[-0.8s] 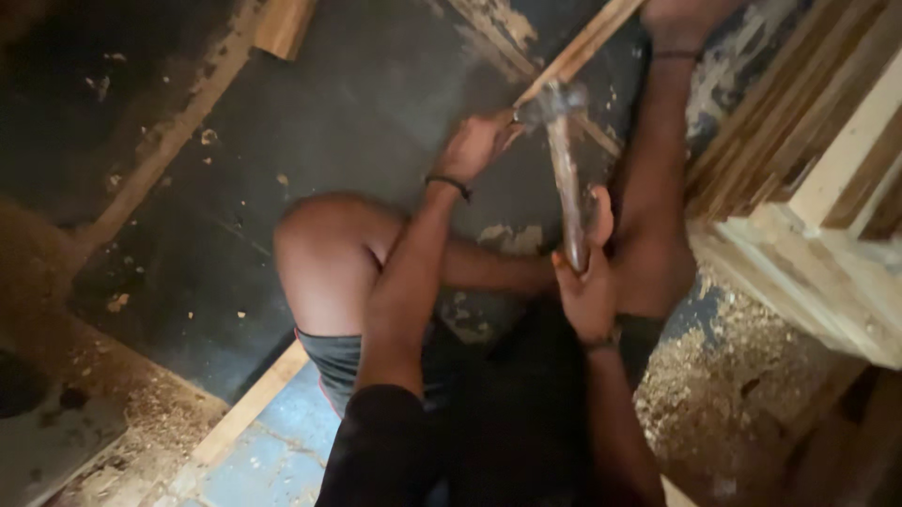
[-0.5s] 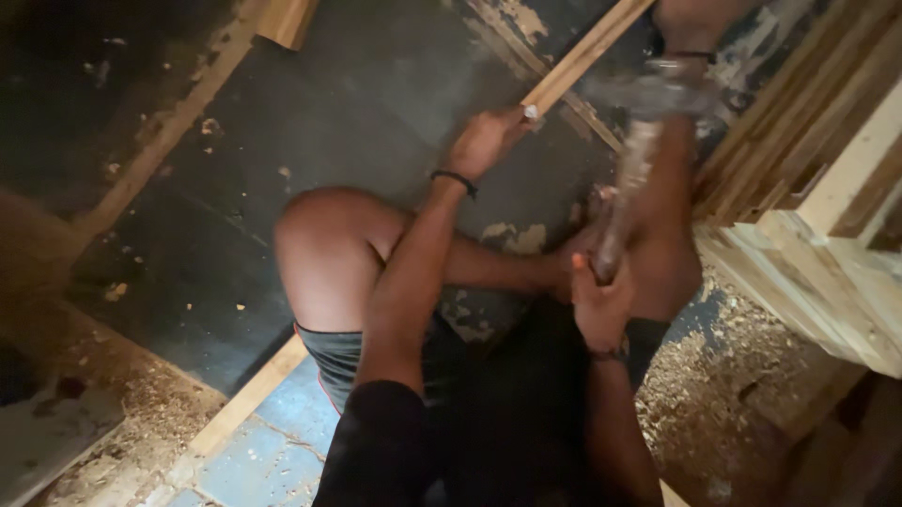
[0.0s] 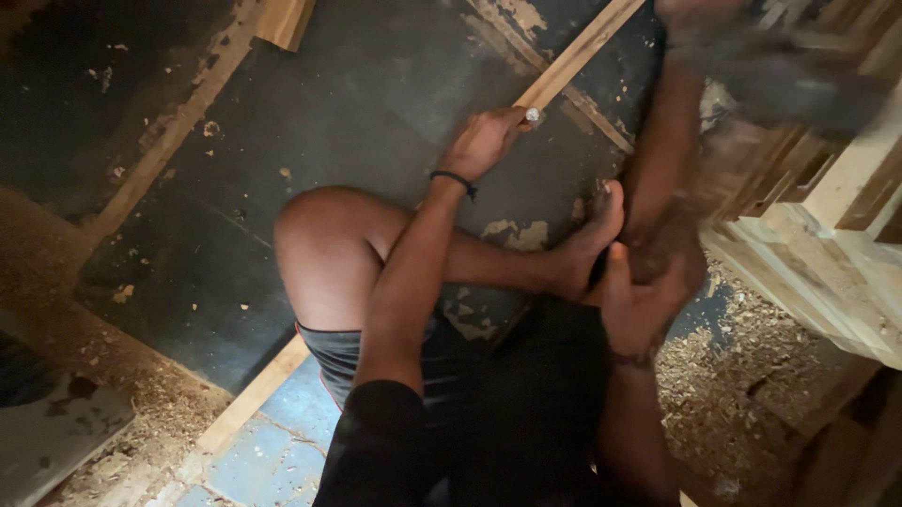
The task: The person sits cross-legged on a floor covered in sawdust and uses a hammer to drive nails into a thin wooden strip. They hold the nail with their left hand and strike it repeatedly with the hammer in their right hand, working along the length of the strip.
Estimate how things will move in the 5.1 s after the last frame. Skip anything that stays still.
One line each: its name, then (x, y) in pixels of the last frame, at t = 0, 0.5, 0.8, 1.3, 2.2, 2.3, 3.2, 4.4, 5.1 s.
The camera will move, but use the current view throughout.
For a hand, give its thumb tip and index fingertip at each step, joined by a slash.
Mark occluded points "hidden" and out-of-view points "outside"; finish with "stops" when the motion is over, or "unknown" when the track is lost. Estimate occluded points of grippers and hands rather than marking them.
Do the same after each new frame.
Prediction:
hammer with wooden handle: (733, 148) (674, 161) (745, 167) (577, 149) (750, 183) (786, 180) (734, 144) (779, 160) (560, 162)
nail-like metal tool with round shiny head: (528, 117) (524, 117) (529, 118) (522, 115) (527, 118) (524, 118) (520, 115) (517, 109) (507, 120)
right hand: (614, 251)/(643, 242) (603, 264)/(609, 277) (618, 268)/(633, 269) (579, 244)/(603, 232) (616, 270)/(632, 270) (624, 262)/(654, 252) (617, 267)/(633, 264) (631, 272)/(651, 269) (558, 259)/(581, 246)

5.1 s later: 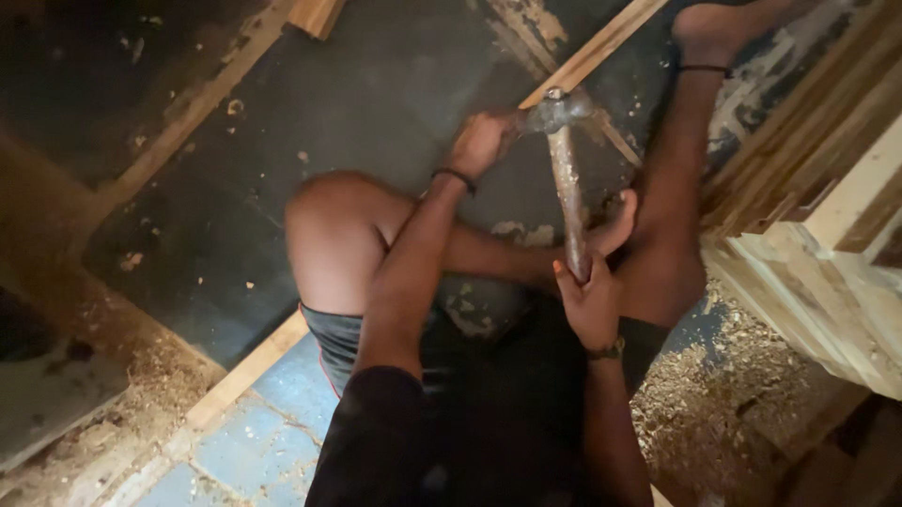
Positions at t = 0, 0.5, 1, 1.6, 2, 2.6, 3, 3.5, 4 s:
hammer with wooden handle: (564, 165) (622, 151) (557, 137) (690, 154) (761, 155) (586, 168) (732, 158) (556, 143) (673, 154)
nail-like metal tool with round shiny head: (513, 124) (515, 107) (514, 104) (518, 104) (516, 105) (511, 106) (511, 109) (508, 112) (508, 117)
left hand: (510, 129)/(513, 123) (508, 115)/(515, 100) (509, 117)/(515, 106) (516, 110)/(517, 103) (512, 112)/(516, 100) (510, 116)/(512, 106) stops
right hand: (557, 258)/(580, 247) (577, 258)/(589, 256) (560, 236)/(590, 215) (591, 260)/(606, 251) (610, 244)/(625, 244) (557, 264)/(568, 266) (604, 263)/(609, 270) (558, 237)/(579, 231) (586, 264)/(589, 270)

